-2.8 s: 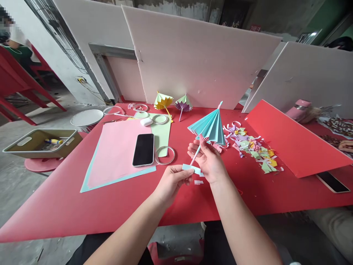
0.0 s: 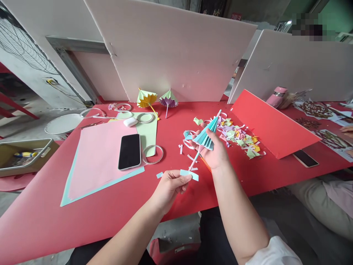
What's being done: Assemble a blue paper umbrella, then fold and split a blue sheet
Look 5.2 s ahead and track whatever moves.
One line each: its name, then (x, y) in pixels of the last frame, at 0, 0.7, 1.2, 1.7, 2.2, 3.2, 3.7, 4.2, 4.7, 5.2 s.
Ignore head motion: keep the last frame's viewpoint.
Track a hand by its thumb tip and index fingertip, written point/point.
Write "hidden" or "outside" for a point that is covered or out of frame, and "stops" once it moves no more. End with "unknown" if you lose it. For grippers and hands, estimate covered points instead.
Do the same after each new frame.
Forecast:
blue pleated paper umbrella: (207, 137) (199, 137) (182, 139) (178, 138) (182, 130) stops
small light blue paper strip: (190, 174) (186, 171) (177, 161) (168, 160) (174, 164) (159, 153) (156, 152) (161, 155) (161, 152) (159, 152)
left hand: (192, 176)/(190, 185) (190, 172)/(192, 173) (179, 163)/(182, 163) (171, 161)/(175, 162) (176, 165)/(182, 169) (163, 156)/(166, 154) (161, 153)/(163, 150) (163, 155)/(165, 152) (165, 154)/(166, 153) (165, 152)/(167, 151)
right hand: (208, 129)/(205, 123) (197, 134)/(194, 127) (206, 134)/(189, 130) (175, 159)/(171, 152) (182, 149)/(176, 152) (172, 152)/(172, 145) (173, 150)/(171, 148) (171, 151)/(169, 148) (170, 151)/(169, 149) (171, 151)/(170, 145)

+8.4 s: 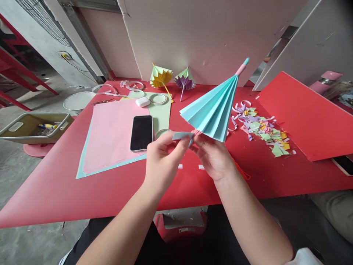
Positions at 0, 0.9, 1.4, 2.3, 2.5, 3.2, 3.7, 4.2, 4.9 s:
blue pleated paper umbrella: (213, 111) (214, 111) (213, 111) (208, 105) (208, 104) (205, 103) (204, 104) (202, 100) (201, 101)
left hand: (189, 137)/(192, 138) (190, 137)/(193, 139) (192, 139)/(195, 141) (189, 138)/(191, 141) (190, 137)/(192, 140) (192, 142)/(195, 141) (191, 142)/(194, 141) (190, 139)/(193, 139) (193, 143)/(198, 144)

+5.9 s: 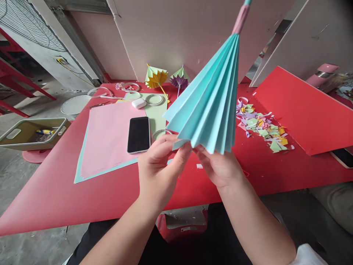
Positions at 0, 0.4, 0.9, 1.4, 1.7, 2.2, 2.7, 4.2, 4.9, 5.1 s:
blue pleated paper umbrella: (208, 105) (202, 106) (195, 104) (198, 106) (196, 103) (194, 104) (195, 102) (197, 96) (201, 101) (196, 101)
small light blue paper strip: (180, 144) (177, 141) (176, 135) (178, 136) (179, 137) (177, 136) (178, 137) (179, 134) (182, 137) (175, 137)
left hand: (189, 146)/(194, 147) (188, 146)/(191, 149) (188, 140)/(187, 144) (188, 141)/(187, 140) (187, 142)/(187, 140) (182, 139)/(185, 139) (182, 141)/(185, 139) (186, 142)/(184, 136) (191, 143)/(188, 138) (184, 141)/(183, 139)
right hand: (193, 140)/(194, 129) (191, 141)/(190, 134) (195, 134)/(190, 133) (192, 137)/(191, 129) (193, 134)/(192, 132) (192, 134)/(191, 132) (194, 132)/(191, 130) (199, 131)/(192, 132) (195, 134)/(192, 129) (192, 135)/(190, 132)

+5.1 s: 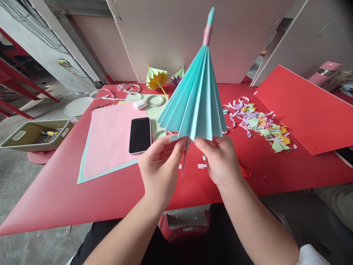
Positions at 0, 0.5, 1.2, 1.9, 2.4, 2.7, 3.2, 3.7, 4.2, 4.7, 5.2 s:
blue pleated paper umbrella: (196, 102) (190, 101) (194, 99) (197, 98) (187, 91) (189, 98) (193, 101) (193, 101) (195, 99) (200, 101) (187, 107)
small light blue paper strip: (176, 138) (180, 142) (180, 138) (189, 142) (182, 135) (187, 135) (187, 132) (186, 132) (187, 135) (189, 134) (186, 133)
left hand: (185, 141)/(184, 139) (187, 145)/(185, 139) (184, 142)/(187, 141) (193, 148)/(194, 142) (186, 145)/(184, 137) (184, 144)/(186, 136) (184, 145)/(188, 136) (185, 146)/(187, 135) (187, 146)/(183, 133) (187, 146)/(187, 133) (188, 139)/(186, 131)
right hand: (193, 135)/(191, 132) (194, 136)/(191, 133) (196, 135)/(193, 134) (198, 136)/(195, 131) (191, 141)/(185, 131) (184, 142)/(187, 132) (193, 133)/(189, 132) (192, 132)/(188, 134) (193, 132)/(189, 132) (194, 132)/(191, 125) (191, 132)/(187, 132)

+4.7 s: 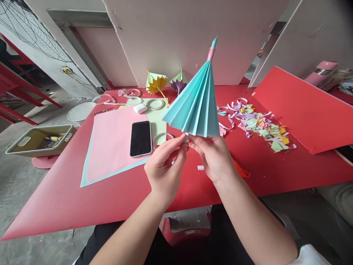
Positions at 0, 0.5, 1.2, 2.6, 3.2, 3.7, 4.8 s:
blue pleated paper umbrella: (196, 105) (184, 111) (186, 111) (180, 112) (182, 113) (185, 112) (184, 110)
left hand: (185, 148)/(184, 136) (186, 142)/(184, 133) (181, 142)/(180, 140) (180, 138)/(178, 140) (180, 138)/(178, 137) (182, 139)/(182, 134) (180, 138)/(179, 133)
right hand: (191, 135)/(188, 128) (188, 135)/(185, 135) (190, 137)/(185, 141) (185, 137)/(180, 139) (182, 138)/(179, 140) (187, 133)/(185, 132) (186, 134)/(184, 134)

